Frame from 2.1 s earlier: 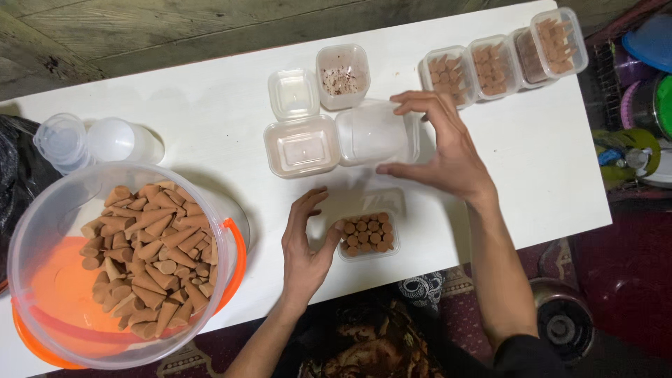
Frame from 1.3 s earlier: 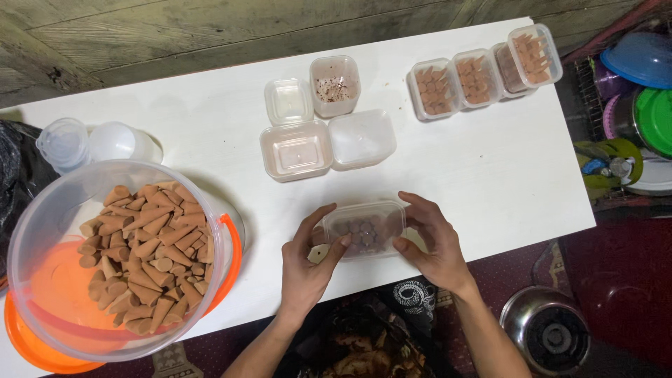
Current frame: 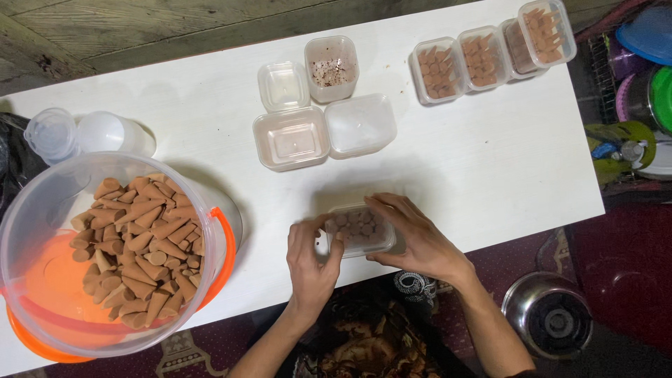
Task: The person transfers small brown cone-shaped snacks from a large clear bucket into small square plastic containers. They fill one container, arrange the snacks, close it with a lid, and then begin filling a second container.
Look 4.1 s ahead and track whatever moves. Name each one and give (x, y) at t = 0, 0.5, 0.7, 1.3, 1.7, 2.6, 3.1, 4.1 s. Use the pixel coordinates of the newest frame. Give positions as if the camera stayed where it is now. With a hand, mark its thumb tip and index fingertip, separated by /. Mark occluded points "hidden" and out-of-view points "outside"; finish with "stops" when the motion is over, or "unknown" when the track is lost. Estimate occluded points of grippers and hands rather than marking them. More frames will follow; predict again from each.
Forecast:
left hand: (337, 232)/(330, 217) (332, 224)/(336, 199) (334, 225)/(339, 203) (332, 225)/(339, 204) (332, 225)/(339, 204) (332, 225)/(339, 203) (332, 225)/(339, 204) (328, 208)/(340, 187)
right hand: (372, 260)/(365, 202) (369, 258)/(364, 200) (369, 254)/(362, 198) (364, 250)/(366, 200) (365, 249)/(365, 201) (364, 249)/(366, 199) (364, 250)/(367, 198) (377, 212)/(356, 184)

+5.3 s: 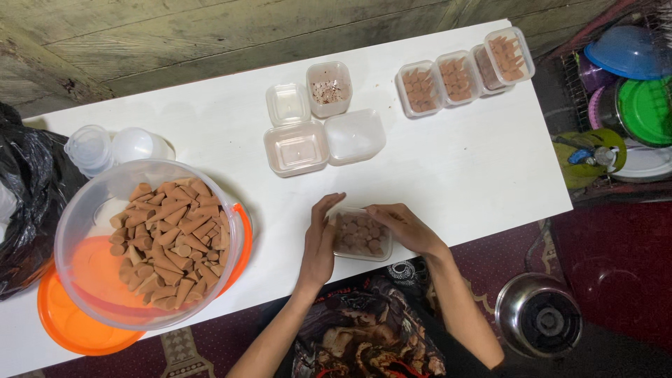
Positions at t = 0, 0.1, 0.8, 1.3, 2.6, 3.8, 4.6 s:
small clear container filled with brown cones: (360, 234) (361, 234) (359, 230) (355, 245) (362, 253) (352, 236) (337, 229)
clear rectangular plastic lid: (360, 235) (361, 234) (361, 229) (357, 250) (362, 255) (352, 236) (337, 227)
left hand: (331, 217)/(338, 195) (329, 217)/(348, 199) (353, 266)/(354, 227) (312, 261)/(337, 250) (346, 216)/(351, 186) (325, 214)/(343, 220) (318, 209)/(326, 210)
right hand: (365, 202)/(359, 228) (370, 204)/(353, 213) (368, 237)/(363, 207) (394, 245)/(371, 235) (380, 224)/(361, 210) (366, 211)/(353, 201) (351, 234)/(345, 213)

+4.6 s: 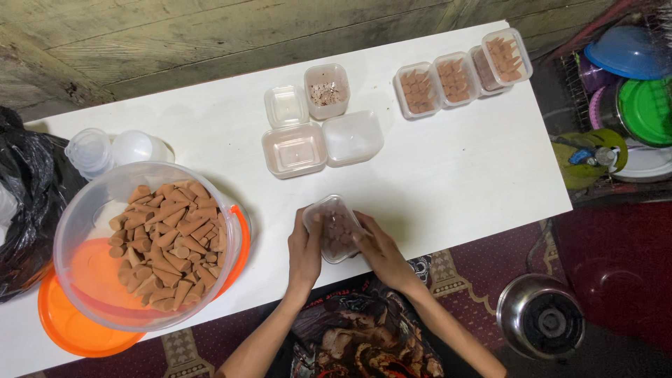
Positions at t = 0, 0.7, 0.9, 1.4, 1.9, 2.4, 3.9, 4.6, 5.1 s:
small clear container filled with brown cones: (335, 230) (339, 227) (342, 229) (335, 231) (354, 261) (342, 256) (343, 251) (351, 236) (414, 190)
clear rectangular plastic lid: (335, 228) (339, 225) (342, 228) (334, 230) (354, 270) (344, 282) (342, 251) (351, 235) (415, 187)
left hand: (315, 210)/(324, 211) (317, 217)/(331, 207) (328, 224)/(331, 223) (311, 214)/(325, 217) (336, 283)/(346, 274) (315, 292)/(332, 277) (305, 223)/(333, 220) (332, 213)/(340, 196) (418, 196)/(394, 168)
right hand: (348, 235)/(343, 214) (359, 219)/(353, 202) (365, 215)/(351, 200) (349, 223)/(335, 206) (361, 225)/(329, 222) (378, 279)/(359, 271) (351, 267)/(348, 216) (351, 259)/(361, 225) (402, 204)/(433, 191)

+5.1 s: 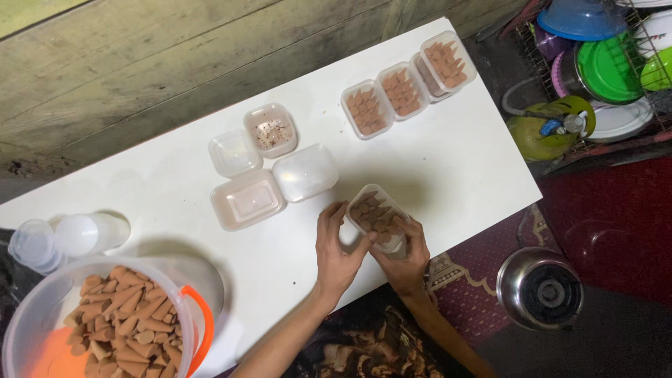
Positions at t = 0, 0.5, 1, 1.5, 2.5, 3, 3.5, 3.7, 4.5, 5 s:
small clear container filled with brown cones: (377, 218) (411, 109) (404, 85) (404, 82) (408, 75) stops
clear rectangular plastic lid: (377, 215) (411, 106) (405, 83) (405, 80) (408, 73) stops
empty clear plastic container: (248, 200) (248, 200) (248, 200) (248, 200) (248, 200) (248, 200) (248, 200) (248, 200) (251, 198) (258, 223)
left hand: (377, 231)/(350, 204) (408, 108)/(389, 78) (398, 84)/(382, 55) (406, 93)/(380, 56) (421, 78)/(379, 46) (378, 117)/(373, 100) (253, 202)/(236, 193) (241, 219)/(199, 206) (244, 230)/(211, 208) (264, 269)/(194, 230)
right hand: (366, 237)/(394, 220) (399, 130)/(433, 109) (399, 104)/(426, 83) (466, 67)/(489, 54) (458, 72)/(483, 59) (456, 113)/(481, 96) (314, 185)/(322, 148) (275, 217)/(272, 166) (252, 230)/(227, 183) (258, 257)/(246, 216)

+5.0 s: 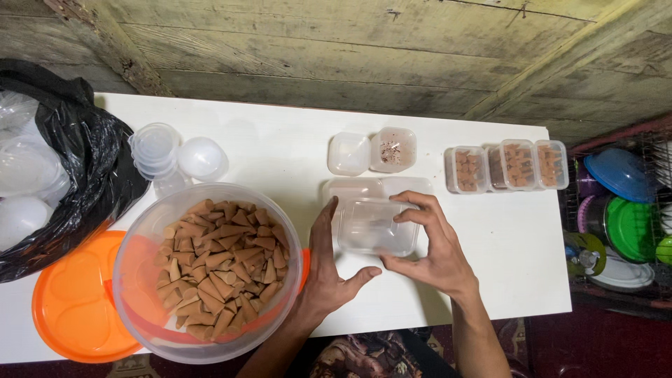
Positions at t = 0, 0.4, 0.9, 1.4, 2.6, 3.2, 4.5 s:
empty clear plastic container: (376, 226) (412, 296) (422, 321) (413, 313) (372, 271) (374, 271) (374, 277)
left hand: (381, 270)/(331, 207) (407, 333)/(373, 271) (415, 360)/(387, 299) (404, 346)/(385, 289) (371, 292)/(357, 247) (370, 293)/(357, 246) (161, 318)/(146, 303)
right hand: (377, 256)/(398, 217) (410, 321)/(455, 303) (417, 348)/(470, 336) (413, 331)/(455, 315) (376, 292)/(393, 256) (372, 292)/(389, 251) (275, 273)/(270, 260)

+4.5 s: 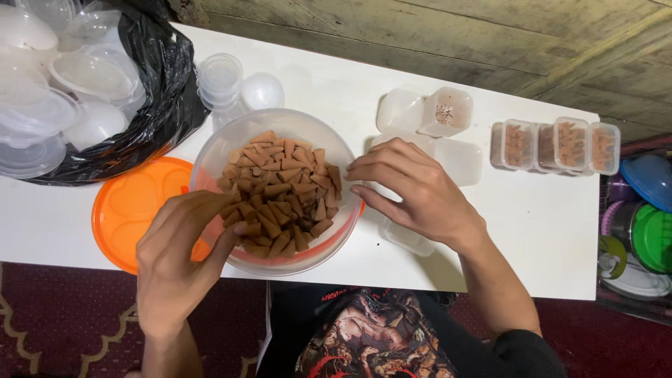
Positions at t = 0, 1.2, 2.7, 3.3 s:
small brown cone: hidden hidden (352, 214) (454, 247)
small brown cone: hidden hidden (390, 190) (479, 220)
left hand: (238, 221)/(229, 203) (259, 212)/(275, 206) (347, 222)/(357, 215) (456, 260)/(450, 255)
right hand: (353, 190)/(350, 178) (313, 189)/(323, 178) (411, 203)/(406, 195) (488, 235)/(481, 220)

